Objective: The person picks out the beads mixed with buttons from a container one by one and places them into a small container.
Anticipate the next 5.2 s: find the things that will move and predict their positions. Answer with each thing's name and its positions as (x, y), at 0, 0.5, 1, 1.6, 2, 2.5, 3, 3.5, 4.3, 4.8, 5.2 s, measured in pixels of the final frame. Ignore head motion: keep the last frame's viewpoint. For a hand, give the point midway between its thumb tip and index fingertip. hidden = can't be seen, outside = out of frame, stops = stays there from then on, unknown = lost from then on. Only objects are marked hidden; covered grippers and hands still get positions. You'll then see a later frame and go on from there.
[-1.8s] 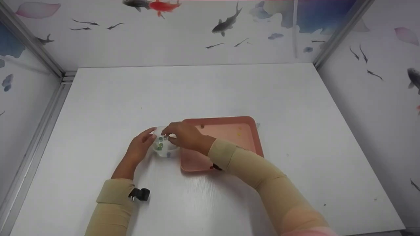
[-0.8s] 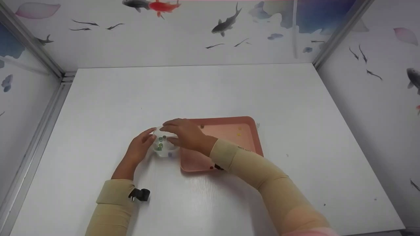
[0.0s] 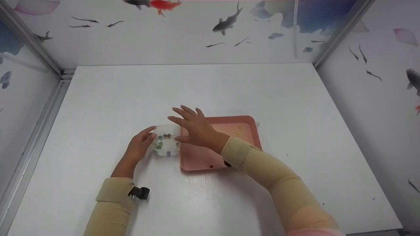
right hand: (176, 129) (185, 125) (192, 121) (197, 118) (200, 116) (203, 115) (205, 116) (205, 119) (206, 124) (204, 125) (202, 126)

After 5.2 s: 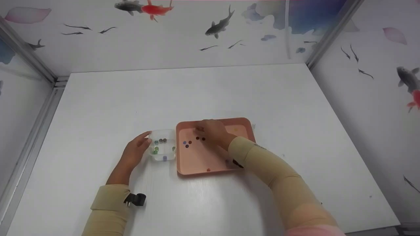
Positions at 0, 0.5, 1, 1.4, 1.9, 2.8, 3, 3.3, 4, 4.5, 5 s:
small dark green glass bead: (198, 128) (197, 128) (198, 129) (197, 129) (197, 128) (196, 125) (196, 122) (195, 120) (190, 118) (184, 118) (179, 120)
right hand: (198, 130) (198, 128) (200, 129) (202, 130) (200, 130) (198, 125) (198, 123) (197, 120) (193, 117) (187, 117) (182, 119)

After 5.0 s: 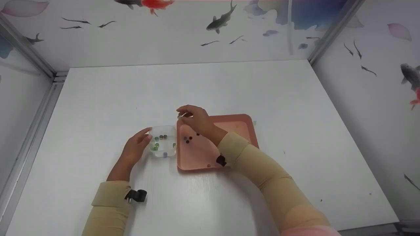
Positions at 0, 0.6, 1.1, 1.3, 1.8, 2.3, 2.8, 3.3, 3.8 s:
small dark green glass bead: (179, 117) (171, 123) (167, 126) (166, 128) (164, 132) (164, 134) (163, 136) (162, 137) hidden
right hand: (183, 116) (173, 122) (169, 126) (168, 127) (167, 131) (166, 134) (165, 136) stops

